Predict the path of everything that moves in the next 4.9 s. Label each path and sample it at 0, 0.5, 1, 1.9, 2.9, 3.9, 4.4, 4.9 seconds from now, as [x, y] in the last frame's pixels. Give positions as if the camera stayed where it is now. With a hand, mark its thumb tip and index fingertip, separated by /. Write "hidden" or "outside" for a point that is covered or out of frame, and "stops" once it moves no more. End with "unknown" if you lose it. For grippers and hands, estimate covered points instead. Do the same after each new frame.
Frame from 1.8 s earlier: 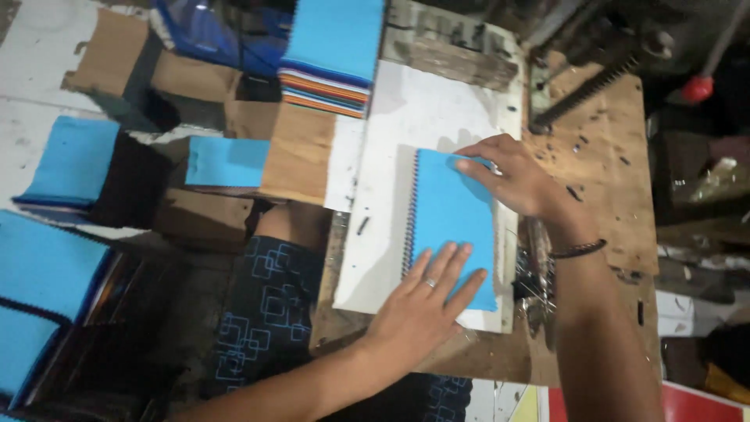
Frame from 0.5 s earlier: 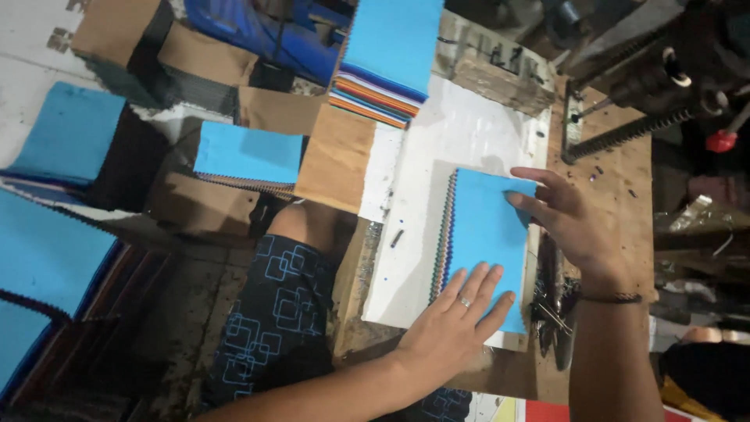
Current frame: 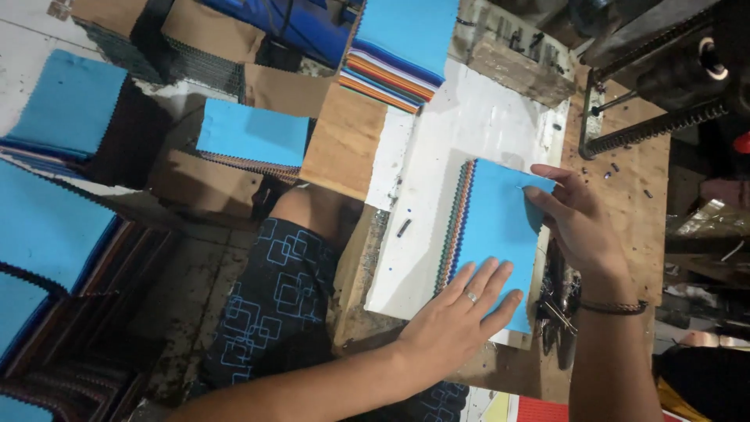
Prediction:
blue-topped fabric swatch stack: [497, 240] [493, 241] [521, 255] [533, 260] [529, 258] [517, 255] [520, 253] [510, 254]
black binder clip: [555, 312] [555, 312] [555, 312] [555, 312] [555, 312] [555, 312] [551, 322] [546, 332]
left hand: [483, 333]/[520, 293] [480, 329]/[529, 302] [479, 303]/[460, 249] [486, 347]/[487, 286] [461, 346]/[461, 333] [443, 332]/[445, 308] [455, 326]/[449, 306] [474, 309]/[462, 311]
right hand: [532, 187]/[533, 173] [533, 193]/[550, 172] [614, 313]/[573, 260] [585, 330]/[567, 277] [523, 346]/[534, 327] [497, 343]/[510, 310] [506, 321]/[524, 303] [582, 327]/[592, 319]

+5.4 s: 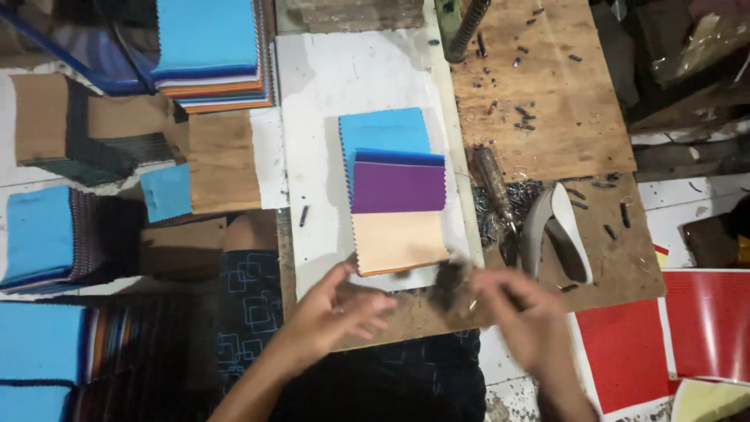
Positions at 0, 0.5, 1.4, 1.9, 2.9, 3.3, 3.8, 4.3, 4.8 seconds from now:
blue-topped fabric swatch stack: [395, 190] [395, 190] [397, 192] [398, 190] [397, 191] [396, 192] [396, 196] [396, 195] [387, 204]
black binder clip: [451, 285] [391, 316] [375, 292] [378, 291] [408, 274] [409, 266] [314, 8] stops
left hand: [383, 301]/[355, 259] [382, 332]/[361, 268] [375, 259]/[357, 290] [379, 261]/[361, 289] [377, 261]/[357, 291] [381, 267]/[368, 291] [403, 212]/[367, 147] [363, 234]/[338, 191] [359, 244]/[333, 195]
right hand: [482, 289]/[475, 279] [393, 344]/[397, 345] [377, 319]/[381, 342] [386, 312]/[391, 338] [421, 289]/[411, 315] [418, 283]/[402, 307] [452, 271]/[436, 289] [448, 204]/[448, 187] [421, 228]/[432, 199]

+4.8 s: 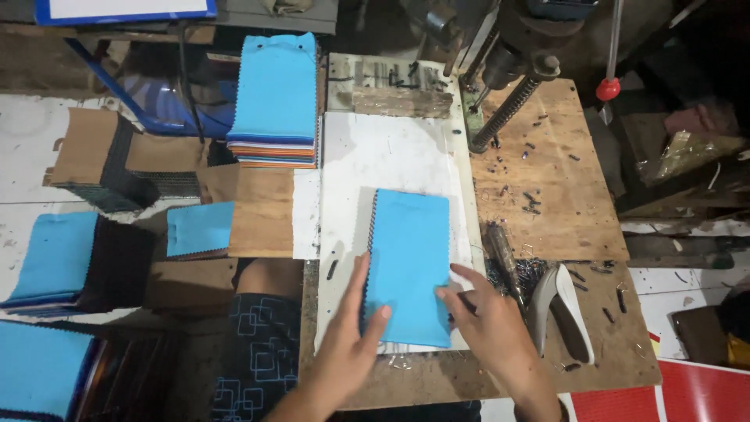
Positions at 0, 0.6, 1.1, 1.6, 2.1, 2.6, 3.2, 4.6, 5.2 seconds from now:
blue-topped fabric swatch stack: [409, 267] [407, 265] [412, 242] [425, 223] [436, 162] [423, 137] [418, 136] stops
left hand: [388, 305]/[364, 255] [369, 333]/[358, 264] [336, 324]/[330, 330] [370, 275]/[364, 234] [380, 196]/[379, 155] [377, 169]/[373, 128] [370, 168]/[367, 127] [373, 168]/[370, 126] [377, 169]/[358, 114]
right hand: [441, 294]/[450, 267] [438, 199]/[431, 204] [483, 209]/[471, 206] [483, 206]/[478, 221] [492, 150]/[494, 149] [477, 134]/[472, 132] stops

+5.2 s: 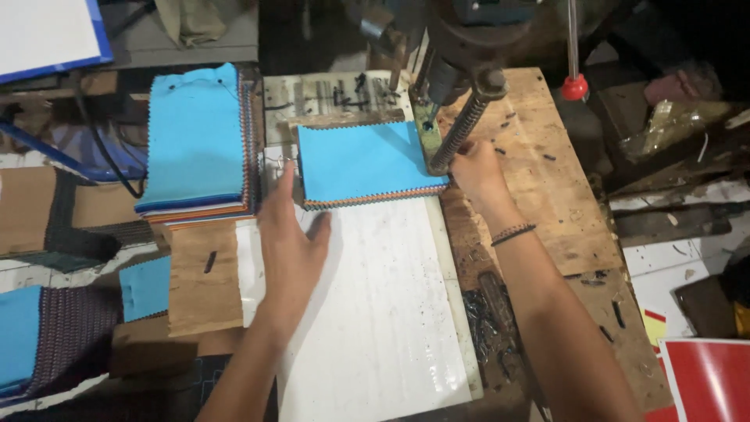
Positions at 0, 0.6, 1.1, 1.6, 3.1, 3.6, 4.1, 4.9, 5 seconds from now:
drill press feed handle with red knobs: [573, 45] [573, 45] [573, 45] [573, 45] [573, 45] outside outside outside outside
left hand: [325, 214]/[289, 161] [377, 211]/[353, 139] [378, 208]/[353, 140] [376, 208]/[352, 140] [359, 211]/[347, 135] [359, 212]/[340, 141] stops
right hand: [436, 150]/[435, 153] [438, 153]/[435, 154] [506, 159]/[493, 152] outside/[700, 40] unknown

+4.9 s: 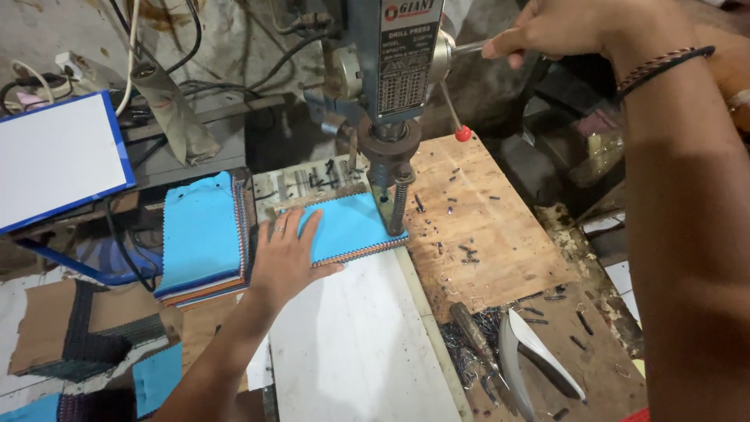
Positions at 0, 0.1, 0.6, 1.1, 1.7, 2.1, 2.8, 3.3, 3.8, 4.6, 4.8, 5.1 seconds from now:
drill press feed handle with red knobs: [466, 49] [465, 48] [467, 52] [466, 56] [464, 60] [467, 60] [468, 63] [468, 65] [469, 66] [466, 67] [469, 69] [485, 75]
right hand: [484, 52]/[524, 68] [483, 52]/[523, 67] [486, 54]/[543, 72] [486, 60]/[521, 81] [483, 60]/[552, 86] [483, 60]/[533, 96] [488, 64]/[520, 85] [486, 67]/[527, 98] [487, 67]/[531, 100] [488, 68]/[543, 102] [488, 68]/[538, 102] [512, 54]/[517, 107]

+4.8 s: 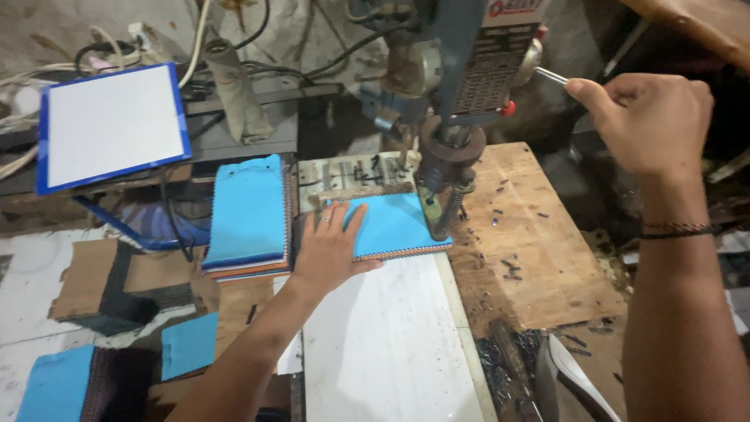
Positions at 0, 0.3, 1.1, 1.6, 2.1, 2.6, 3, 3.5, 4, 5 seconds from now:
drill press feed handle with red knobs: [551, 77] [569, 86] [566, 88] [565, 91] [563, 94] [561, 96] [559, 99] [558, 104] [559, 109] [555, 111]
right hand: [574, 78]/[624, 121] [604, 66]/[600, 124] [615, 72]/[601, 126] [612, 76]/[606, 135] [609, 80]/[599, 146] [607, 81]/[603, 154] [605, 88]/[597, 154] [593, 94]/[585, 155] [560, 116]/[591, 156] [568, 117]/[580, 160]

